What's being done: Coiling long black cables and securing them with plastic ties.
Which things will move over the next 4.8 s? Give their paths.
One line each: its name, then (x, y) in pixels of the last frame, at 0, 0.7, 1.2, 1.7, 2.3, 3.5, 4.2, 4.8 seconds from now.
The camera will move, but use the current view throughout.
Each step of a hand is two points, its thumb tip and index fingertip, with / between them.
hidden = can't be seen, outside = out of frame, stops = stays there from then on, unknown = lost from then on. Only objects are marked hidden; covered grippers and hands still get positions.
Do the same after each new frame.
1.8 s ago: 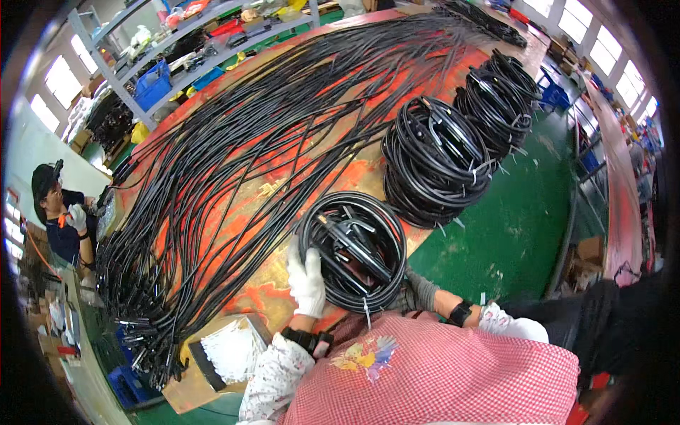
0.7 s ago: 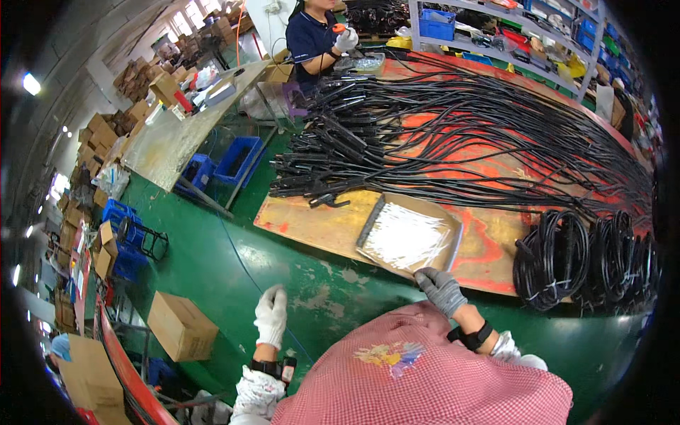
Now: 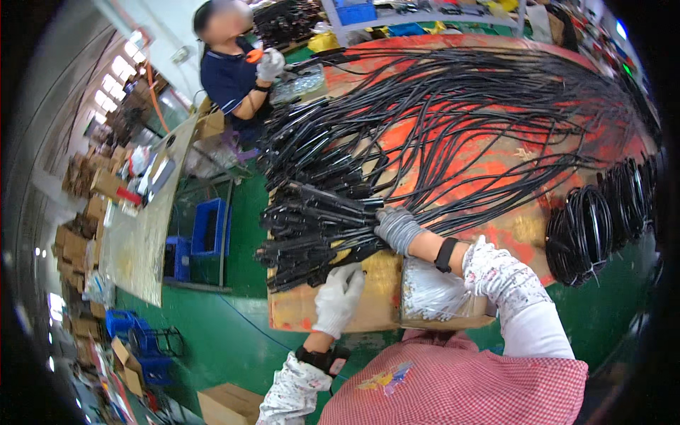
black cable with clamp: (372, 244) (285, 212) (221, 294) (206, 277) (204, 292) (319, 265) (310, 306) (346, 280)
left hand: (361, 276)/(355, 267) (164, 242)/(168, 259) (213, 281)/(208, 257) (152, 254)/(174, 265) (143, 262)/(159, 280) (291, 280)/(292, 256) (287, 340)/(287, 343) (351, 302)/(351, 310)
right hand: (385, 232)/(386, 230) (450, 183)/(459, 186) (202, 288)/(221, 272) (365, 247)/(373, 240) (430, 205)/(439, 206) (313, 267)/(319, 254) (356, 296)/(355, 291) (433, 291)/(433, 278)

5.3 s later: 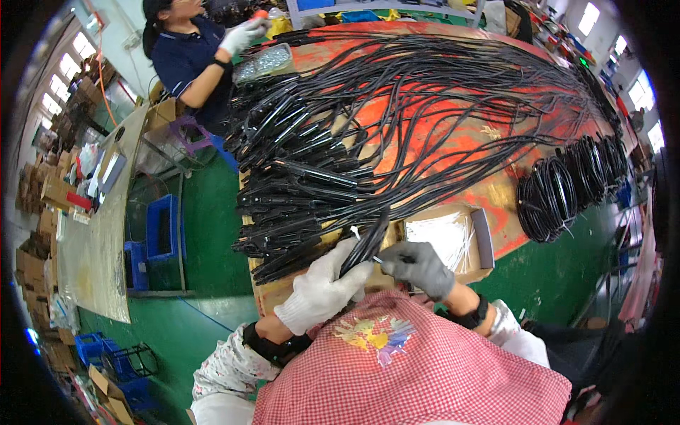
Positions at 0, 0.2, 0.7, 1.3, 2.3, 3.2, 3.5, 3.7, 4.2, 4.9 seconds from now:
black cable with clamp: (363, 250) (367, 249) (364, 251) (340, 266) (500, 232) (545, 214) (536, 203) (536, 205) (537, 202) (552, 195)
cardboard box of white zip ties: (448, 243) (448, 243) (448, 243) (448, 243) (476, 253) (523, 224) hidden hidden hidden (485, 249)
white zip tie: (368, 249) (365, 235) (368, 248) (371, 264) hidden hidden (557, 241) (557, 229) (561, 233) (567, 240)
left hand: (368, 265)/(368, 248) (370, 266)/(369, 248) (370, 272)/(369, 241) (357, 275)/(359, 241) (547, 307)/(549, 273) (567, 190)/(559, 194) (551, 194)/(531, 168) (553, 187)/(538, 170) (569, 192)/(572, 169) (506, 274)/(497, 258)
right hand: (385, 266)/(380, 258) (395, 255)/(399, 232) (375, 251)/(382, 218) (374, 270)/(377, 263) (514, 250)/(490, 262) (585, 204)/(580, 200) (566, 192)/(568, 180) (561, 195)/(561, 181) (555, 193)/(555, 180) (569, 246)/(569, 237)

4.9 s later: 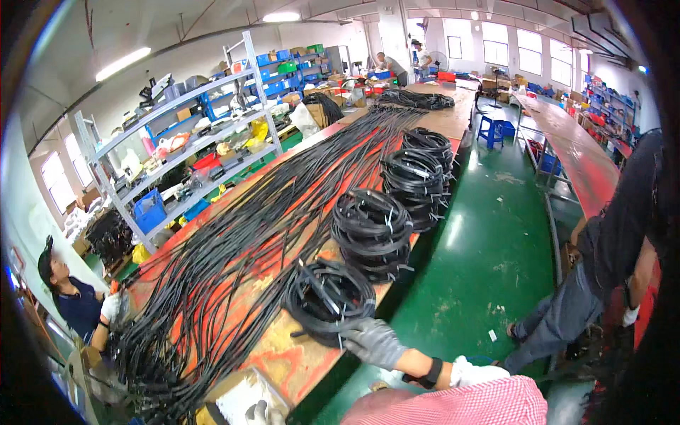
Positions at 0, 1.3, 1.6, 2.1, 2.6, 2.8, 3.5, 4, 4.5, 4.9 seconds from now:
black cable with clamp: (331, 295) (344, 286) stops
black cable with clamp: hidden outside outside outside (145, 393) (153, 400) (135, 409) outside outside (100, 419)
cardboard box of white zip ties: (246, 402) (198, 420) stops
left hand: (274, 413)/(261, 404) outside outside outside outside/(117, 421) unknown
right hand: (347, 345)/(344, 335) outside outside (197, 424)/(197, 418) (164, 391)/(161, 387) (201, 371)/(205, 369) (184, 375)/(200, 377) (121, 415)/(126, 409) outside (169, 374)/(186, 378)

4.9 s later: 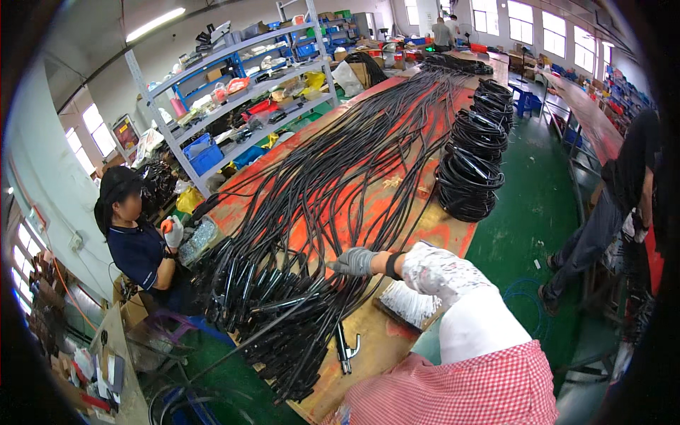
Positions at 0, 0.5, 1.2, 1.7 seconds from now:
black cable with clamp: (212, 382) (297, 381) (320, 354) (322, 358)
left hand: outside (254, 411)/(270, 401) (311, 370)/(313, 375) (310, 374)/(310, 380)
right hand: (328, 269)/(344, 272) (273, 371)/(264, 354) (421, 291)/(420, 289) (426, 288)/(426, 285)

